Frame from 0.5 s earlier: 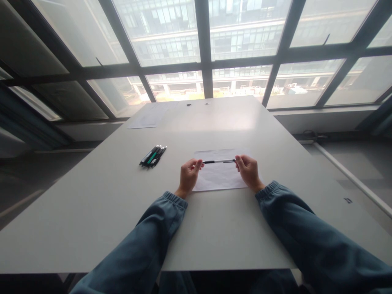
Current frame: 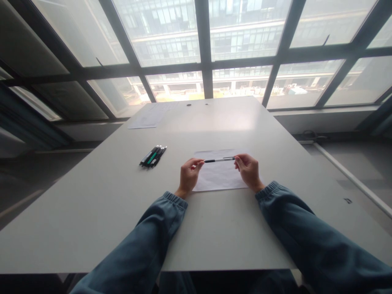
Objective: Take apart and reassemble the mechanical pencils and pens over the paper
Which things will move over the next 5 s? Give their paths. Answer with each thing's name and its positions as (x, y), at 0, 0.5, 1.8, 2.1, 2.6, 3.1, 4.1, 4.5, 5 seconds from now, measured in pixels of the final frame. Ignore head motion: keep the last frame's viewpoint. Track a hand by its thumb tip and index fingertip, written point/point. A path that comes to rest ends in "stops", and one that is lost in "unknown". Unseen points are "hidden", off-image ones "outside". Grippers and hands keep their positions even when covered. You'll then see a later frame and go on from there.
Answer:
left hand: (204, 162)/(205, 162) (205, 162)/(204, 160) (201, 161)/(201, 172) (201, 161)/(200, 174) (204, 162)/(204, 159) (207, 165)/(207, 162) (206, 163)/(206, 172) (204, 163)/(207, 172) (210, 166)/(207, 158)

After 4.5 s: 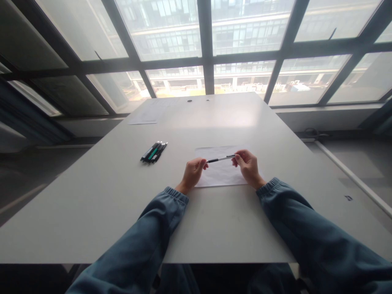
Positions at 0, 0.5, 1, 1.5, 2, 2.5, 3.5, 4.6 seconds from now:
clear pen barrel with black grip: (222, 158) (223, 158) (223, 157) (223, 157) (222, 157) (222, 159) (224, 157) (234, 149)
left hand: (205, 159)/(207, 169) (211, 163)/(208, 154) (209, 162)/(210, 159) (209, 160)/(209, 161) (207, 158)/(207, 166) (206, 158)/(205, 170) (206, 158)/(208, 162) (201, 155)/(202, 156)
right hand: (235, 154)/(236, 155) (235, 154)/(236, 155) (235, 154)/(236, 155) (235, 154)/(236, 155) (235, 154)/(235, 155) (234, 155)/(235, 156) (237, 153)/(237, 154) (247, 149)/(247, 149)

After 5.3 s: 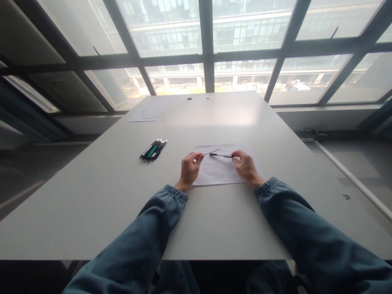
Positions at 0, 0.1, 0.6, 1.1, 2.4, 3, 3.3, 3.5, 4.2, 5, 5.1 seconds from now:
thin ink refill: (211, 152) (212, 153) (218, 159) (217, 160) (219, 163) stops
left hand: (204, 155)/(205, 157) (205, 156)/(206, 158) (210, 160)/(210, 162) (211, 161)/(210, 162) (210, 167)/(211, 167) (210, 164)/(211, 160) (199, 153)/(203, 156) (199, 155)/(201, 155) (207, 163)/(208, 162) (208, 167)/(209, 167) (209, 167)/(210, 168)
right hand: (234, 158)/(231, 155) (234, 159)/(231, 156) (238, 154)/(232, 151) (224, 160)/(223, 162) (226, 164)/(226, 166) (227, 162)/(225, 165) (239, 155)/(234, 150) (245, 154)/(240, 148) (241, 154)/(237, 152) (227, 165)/(226, 167) (227, 165)/(226, 168)

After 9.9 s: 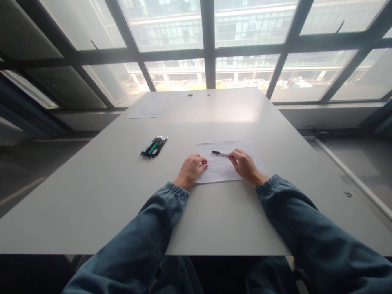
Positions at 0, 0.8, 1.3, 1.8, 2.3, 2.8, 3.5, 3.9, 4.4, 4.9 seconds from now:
left hand: (207, 165)/(208, 164) (208, 159)/(208, 158) (210, 159)/(210, 158) (211, 161)/(211, 159) (211, 161)/(211, 159) (211, 162)/(211, 159) (211, 160)/(210, 159) (213, 162)/(212, 160) (214, 163)/(215, 163) (210, 157)/(210, 158)
right hand: (230, 157)/(229, 161) (230, 156)/(229, 159) (228, 157)/(227, 160) (227, 159)/(226, 162) (227, 159)/(225, 163) (227, 159)/(225, 163) (227, 159)/(225, 163) (226, 160)/(225, 165) (226, 161)/(225, 166) (233, 154)/(227, 149)

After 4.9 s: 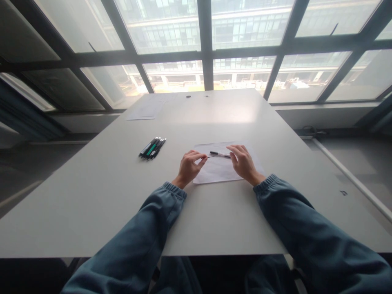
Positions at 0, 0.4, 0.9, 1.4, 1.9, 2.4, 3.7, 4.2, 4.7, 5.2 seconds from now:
thin ink refill: (214, 157) (205, 152) (200, 151) (205, 154) (207, 159) hidden hidden hidden hidden hidden
small pen tip cone: (206, 157) (198, 153) (194, 153) (198, 154) (204, 159) (206, 161) stops
left hand: (207, 158)/(208, 159) (199, 154)/(200, 155) (194, 153)/(196, 154) (198, 155)/(199, 156) (204, 159)/(205, 161) (206, 161)/(206, 162) (208, 159)/(207, 158) (208, 159)/(207, 159) stops
right hand: (231, 154)/(224, 150) (229, 159)/(228, 158) (232, 155)/(230, 156) (232, 155)/(230, 157) (226, 159)/(225, 161) (224, 160)/(224, 162) (226, 159)/(225, 161) (226, 159)/(224, 162) (223, 162)/(222, 160) (223, 162)/(222, 164)

